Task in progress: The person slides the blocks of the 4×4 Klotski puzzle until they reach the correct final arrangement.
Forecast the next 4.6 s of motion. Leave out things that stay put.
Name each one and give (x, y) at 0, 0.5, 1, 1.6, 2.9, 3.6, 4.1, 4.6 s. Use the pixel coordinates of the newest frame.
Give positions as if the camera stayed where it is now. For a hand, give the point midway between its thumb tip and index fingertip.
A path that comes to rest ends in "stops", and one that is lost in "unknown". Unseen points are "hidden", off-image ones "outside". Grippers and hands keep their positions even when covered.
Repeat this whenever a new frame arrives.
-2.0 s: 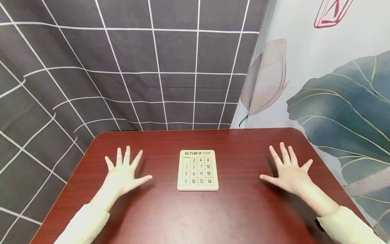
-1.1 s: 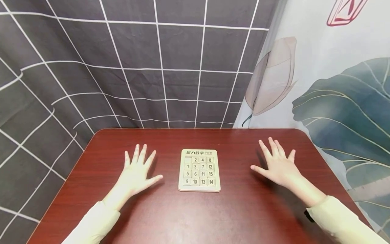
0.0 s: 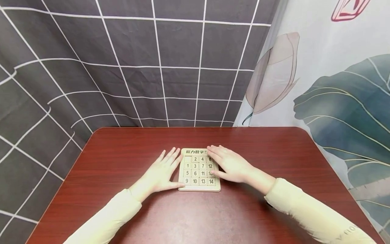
right hand: (211, 162) (201, 169) (196, 170) (197, 168) (208, 168) (201, 173) (200, 167) (202, 181)

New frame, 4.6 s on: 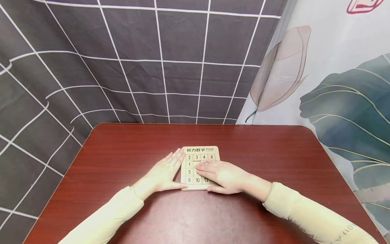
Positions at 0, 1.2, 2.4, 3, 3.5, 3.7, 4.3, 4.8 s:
number 10 tile: (197, 180) (197, 180) (198, 172) stops
number 9 tile: (190, 180) (190, 180) (190, 180) (190, 179) (191, 179) (193, 180) (198, 179) (199, 179)
right hand: (204, 180) (208, 176) (204, 183) (199, 191) (198, 191) (199, 191) (207, 189) (208, 174)

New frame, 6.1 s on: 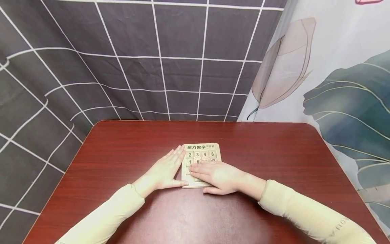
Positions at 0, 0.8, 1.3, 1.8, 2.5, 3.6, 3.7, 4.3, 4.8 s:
right hand: (198, 182) (198, 171) (198, 180) (196, 165) (197, 170) (196, 164) (197, 164) (212, 164) (203, 164)

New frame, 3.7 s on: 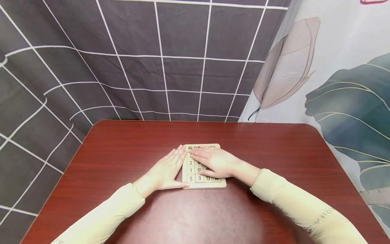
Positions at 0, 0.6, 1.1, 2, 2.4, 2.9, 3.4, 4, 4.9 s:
right hand: (198, 164) (213, 165) (204, 165) (221, 162) (214, 163) (219, 168) stops

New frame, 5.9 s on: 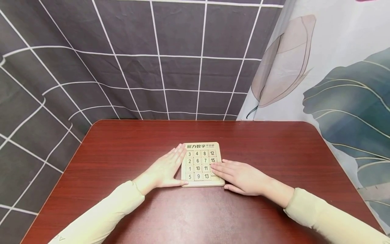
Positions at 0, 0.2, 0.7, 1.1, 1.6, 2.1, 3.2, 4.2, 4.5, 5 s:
number 5 tile: (190, 177) (190, 177) (190, 177) (190, 177) (190, 177) (190, 177) (190, 177) (198, 177) stops
number 13 tile: (207, 176) (207, 176) (207, 176) (212, 176) (215, 176) hidden hidden hidden hidden hidden
right hand: (220, 179) (219, 175) (215, 185) (219, 186) (221, 186) (208, 187) (203, 188) (209, 188) (203, 183) (199, 184)

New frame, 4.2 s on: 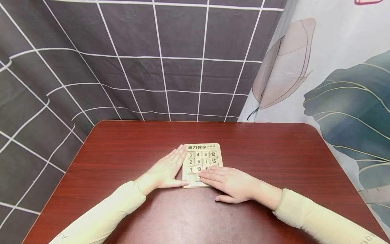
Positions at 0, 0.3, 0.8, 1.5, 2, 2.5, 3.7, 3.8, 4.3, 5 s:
number 1 tile: (191, 169) (191, 169) (191, 172) (191, 178) stops
right hand: (209, 189) (204, 184) (200, 185) (201, 178) (199, 179) (200, 173) (205, 164) (205, 163) (200, 164) (208, 164)

